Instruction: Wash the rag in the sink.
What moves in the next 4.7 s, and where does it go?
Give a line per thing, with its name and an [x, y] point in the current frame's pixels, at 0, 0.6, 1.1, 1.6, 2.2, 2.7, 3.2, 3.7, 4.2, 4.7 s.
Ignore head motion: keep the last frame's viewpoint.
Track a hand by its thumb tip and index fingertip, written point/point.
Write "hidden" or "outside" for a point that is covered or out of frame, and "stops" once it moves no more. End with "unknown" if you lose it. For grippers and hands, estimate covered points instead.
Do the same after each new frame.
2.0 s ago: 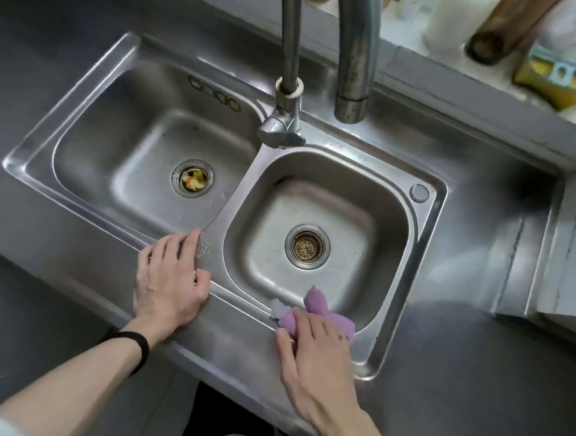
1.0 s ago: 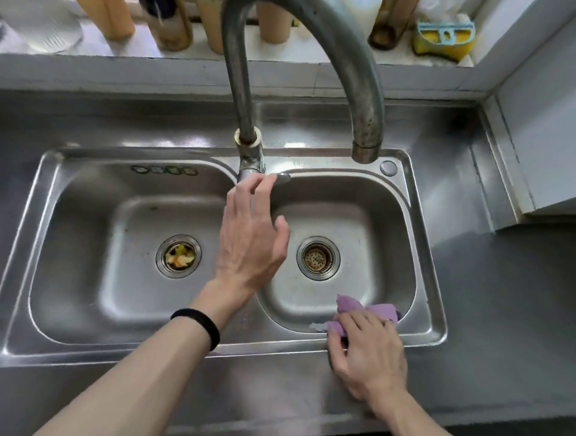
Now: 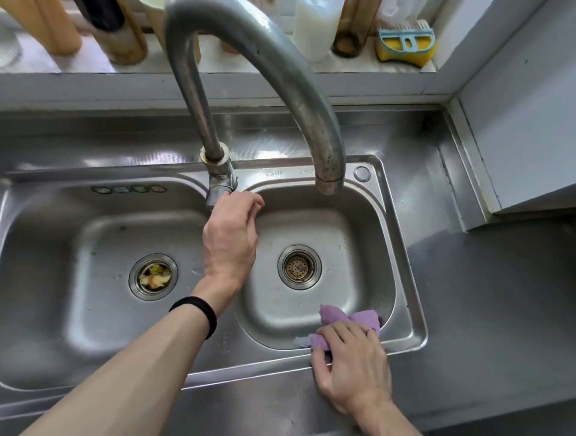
purple and gray rag: [342, 325] [342, 325] [343, 325] [338, 322] [308, 283] [290, 257] [307, 257] [295, 241] [283, 224] [271, 222]
left hand: [250, 204]/[258, 206] [249, 204]/[256, 206] [249, 203]/[255, 206] [247, 276]/[263, 254] [314, 273]/[305, 283] [292, 242]/[286, 247] [298, 231]/[296, 241] [284, 214]/[288, 225] [280, 206]/[277, 222] [247, 199]/[251, 211]
right hand: [320, 344]/[322, 348] [319, 344]/[322, 348] [319, 345]/[323, 351] [324, 328]/[326, 333] [315, 289]/[309, 283] [328, 280]/[320, 274] [324, 273]/[317, 270] [302, 250]/[291, 260] [289, 216]/[273, 224] [279, 215]/[275, 216]

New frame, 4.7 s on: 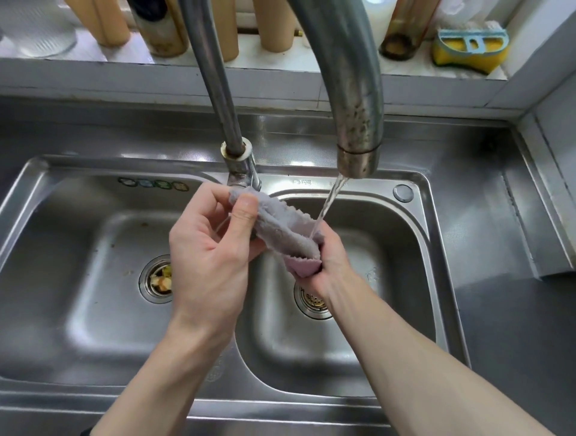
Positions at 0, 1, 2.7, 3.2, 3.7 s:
purple and gray rag: [286, 230] [293, 261] [315, 281] [310, 268] [303, 253]
left hand: [255, 193]/[257, 208] [284, 271]/[286, 280] [319, 252]/[328, 263] [300, 233]/[313, 243] [282, 244]/[284, 240]
right hand: [301, 228]/[295, 228] [298, 247]/[295, 236] [329, 233]/[326, 258] [330, 233]/[307, 251] [321, 229]/[298, 237]

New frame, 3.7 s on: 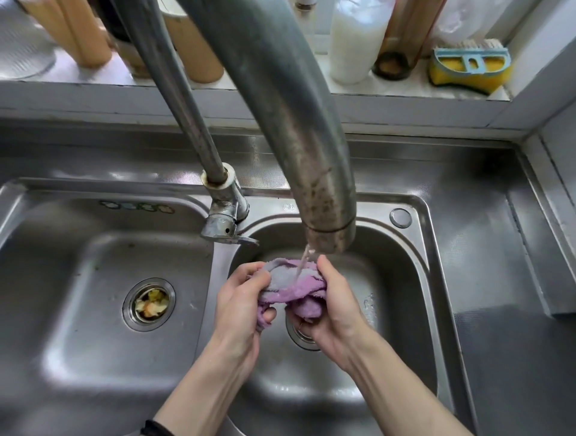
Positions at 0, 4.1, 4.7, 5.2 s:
purple and gray rag: [292, 286] [288, 296] [296, 304] [302, 310]
right hand: [311, 258]/[285, 269] [312, 259]/[316, 289] unknown

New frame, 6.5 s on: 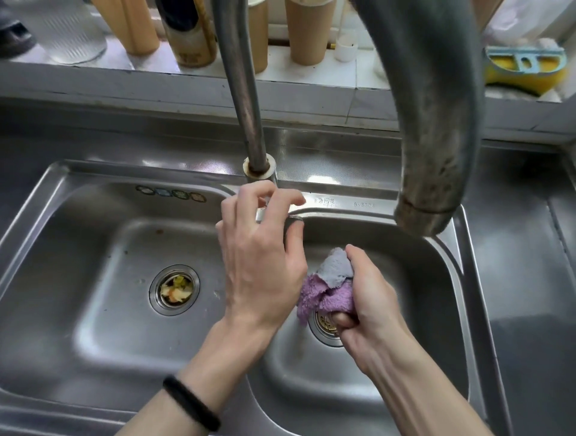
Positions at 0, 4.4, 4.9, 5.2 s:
purple and gray rag: [328, 286] [303, 315] [320, 333] [327, 341]
chrome faucet lever handle: [281, 216] [269, 221] stops
right hand: [341, 246]/[334, 266] [273, 316]/[282, 325] unknown

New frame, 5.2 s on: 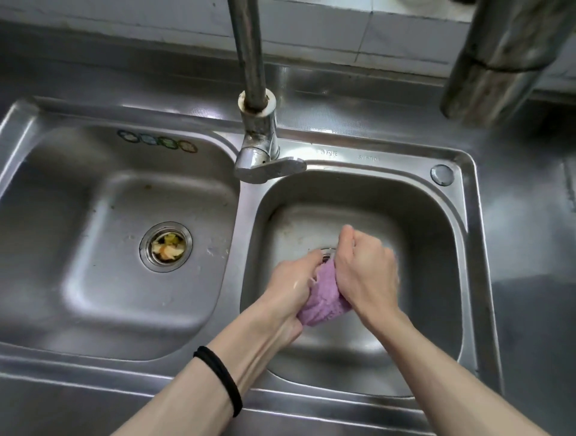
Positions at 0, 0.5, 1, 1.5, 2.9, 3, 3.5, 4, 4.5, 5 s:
purple and gray rag: [324, 295] [350, 285] [352, 293] [328, 282] [344, 292] [347, 296] [319, 304] [341, 292] [344, 314] [354, 281]
left hand: [323, 253]/[336, 268] [329, 276]/[339, 268] [350, 332]/[350, 349] [342, 247]/[357, 277] [354, 269]/[338, 270] [348, 277]/[342, 274] [346, 328]/[339, 329] [341, 288]/[339, 275] [342, 276]/[342, 267] [357, 313]/[361, 278]
right hand: [350, 226]/[348, 262] [379, 244]/[372, 254] [370, 221]/[364, 218] [335, 325]/[306, 288] [312, 303]/[346, 316] [315, 299]/[345, 320] [362, 283]/[343, 254] [329, 315]/[356, 335] [321, 299]/[349, 326] [363, 296]/[357, 297]

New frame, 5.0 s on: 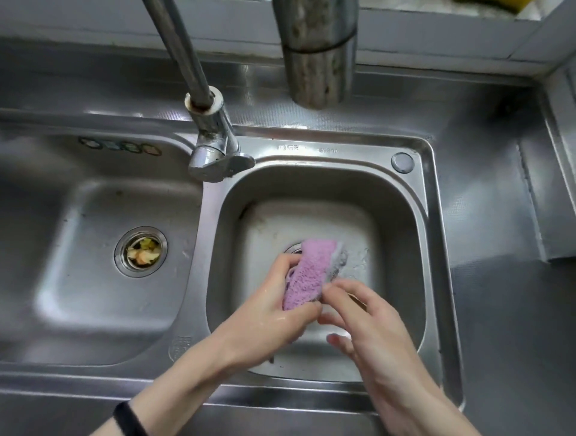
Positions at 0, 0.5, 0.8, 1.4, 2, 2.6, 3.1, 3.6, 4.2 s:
purple and gray rag: [313, 272] [318, 286] [329, 282] [311, 293] [316, 265] [370, 186] outside hidden hidden
left hand: [317, 304]/[319, 270] [267, 268]/[289, 267] [238, 234]/[257, 242] [217, 208]/[224, 243] [199, 160]/[238, 198] [252, 204]/[322, 191] unknown
right hand: [321, 286]/[317, 289] [357, 277]/[345, 285] [401, 283]/[397, 280] [383, 317]/[402, 323] [380, 270]/[418, 316] [387, 173]/[342, 180] unknown

